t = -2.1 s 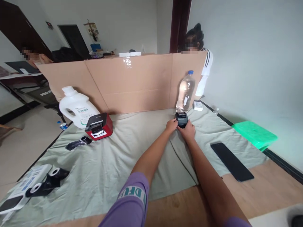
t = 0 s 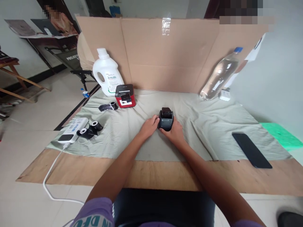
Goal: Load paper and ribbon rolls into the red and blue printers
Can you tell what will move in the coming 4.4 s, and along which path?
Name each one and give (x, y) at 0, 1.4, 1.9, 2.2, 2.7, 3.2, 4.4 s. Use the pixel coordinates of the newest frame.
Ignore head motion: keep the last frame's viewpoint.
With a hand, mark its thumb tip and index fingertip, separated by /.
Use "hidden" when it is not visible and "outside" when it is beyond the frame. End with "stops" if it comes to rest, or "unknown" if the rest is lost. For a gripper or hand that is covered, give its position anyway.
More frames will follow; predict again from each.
white paper roll with black strip: hidden hidden hidden hidden (165, 115) (167, 109) (155, 113)
left hand: (159, 119)/(160, 120) (160, 118)/(159, 113) (157, 121)/(160, 113) (158, 124)/(162, 116) (158, 124)/(163, 116) (156, 122)/(160, 115) (155, 117)/(153, 111)
right hand: (161, 128)/(171, 117) (161, 128)/(172, 116) (174, 124)/(173, 116) (176, 119)/(173, 112) (170, 114)/(168, 114) (171, 112)/(170, 108) (158, 117)/(158, 111)

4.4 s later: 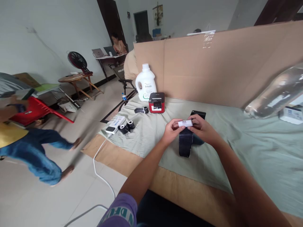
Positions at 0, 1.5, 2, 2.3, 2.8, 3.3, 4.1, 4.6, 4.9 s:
white paper roll with black strip: (185, 124) (192, 129) (208, 147) (207, 149) (209, 148) (210, 148) (209, 147) (209, 148) (210, 149)
left hand: (186, 127)/(183, 121) (191, 134)/(190, 119) (205, 151)/(214, 140) (204, 153)/(211, 145) (200, 148)/(206, 147) (202, 150)/(207, 146) (204, 150)/(206, 145) (203, 149)/(205, 146) (203, 150)/(207, 148)
right hand: (189, 128)/(189, 122) (196, 135)/(195, 125) (211, 155)/(214, 146) (210, 156)/(213, 145) (211, 153)/(212, 144) (210, 151)/(212, 146) (207, 151)/(210, 148) (206, 152)/(213, 152) (207, 153)/(215, 153)

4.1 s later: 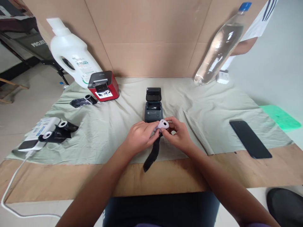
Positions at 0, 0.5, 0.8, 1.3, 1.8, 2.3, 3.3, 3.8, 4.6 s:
left hand: (158, 130)/(160, 124) (157, 129)/(160, 124) (158, 130)/(161, 126) (157, 130)/(161, 127) (153, 128)/(156, 129) (153, 127)/(155, 131) (156, 129)/(156, 132) (156, 130)/(157, 130) (155, 128)/(156, 132)
right hand: (161, 130)/(163, 125) (160, 131)/(166, 129) (161, 132)/(167, 129) (161, 132)/(166, 130) (161, 134)/(166, 131) (161, 133)/(166, 129) (160, 134)/(164, 130) stops

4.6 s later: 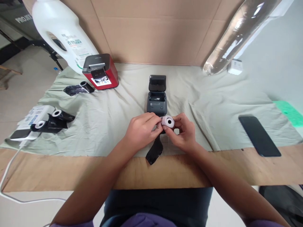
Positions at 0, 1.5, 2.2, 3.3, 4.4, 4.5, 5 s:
white paper roll with black strip: (167, 122) (161, 117) (162, 131) (159, 127) (155, 128) (156, 129) (159, 130)
left hand: (159, 122)/(160, 126) (163, 123)/(165, 109) (163, 142)/(172, 124) (161, 136)/(163, 123) (152, 136)/(154, 128) (152, 135)/(154, 128) (151, 135)/(158, 125)
right hand: (163, 128)/(171, 125) (166, 121)/(162, 114) (167, 124)/(160, 121) (175, 125)/(169, 123) (176, 124)/(171, 122) (176, 124)/(171, 121) (158, 134)/(160, 123)

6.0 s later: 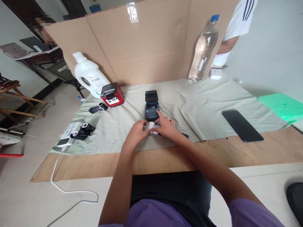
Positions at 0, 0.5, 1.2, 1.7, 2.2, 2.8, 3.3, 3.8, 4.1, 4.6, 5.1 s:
left hand: (151, 129)/(150, 124) (151, 131)/(153, 126) (146, 129)/(149, 122) (145, 129)/(148, 124) (147, 131)/(150, 124) (147, 130)/(150, 126) (147, 130)/(148, 125) (145, 129)/(148, 123) (146, 129)/(148, 124) (146, 130)/(149, 123) (146, 133)/(149, 125)
right hand: (152, 129)/(156, 112) (154, 128)/(153, 117) (152, 127)/(150, 128) (148, 129)/(152, 129) (148, 131)/(147, 127) (148, 131)/(148, 123) (150, 129)/(148, 124) (151, 128)/(147, 123) (147, 130)/(146, 123) (149, 130)/(148, 118) (148, 131)/(147, 120)

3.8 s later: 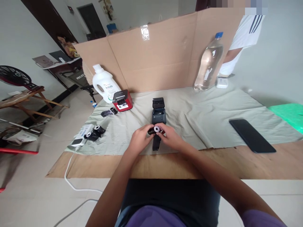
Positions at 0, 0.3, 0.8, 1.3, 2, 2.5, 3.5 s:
white paper roll with black strip: (154, 130) (154, 131) (155, 131) (155, 132) (126, 112) (102, 116) (106, 116)
left hand: (152, 134)/(155, 129) (153, 133)/(155, 130) (153, 135)/(155, 128) (153, 137)/(155, 130) (148, 129)/(143, 121) unknown
right hand: (158, 133)/(154, 128) (154, 135)/(153, 128) (155, 135)/(155, 123) (155, 136)/(154, 125) (130, 113)/(124, 110) (108, 118)/(101, 113) (114, 120)/(113, 118)

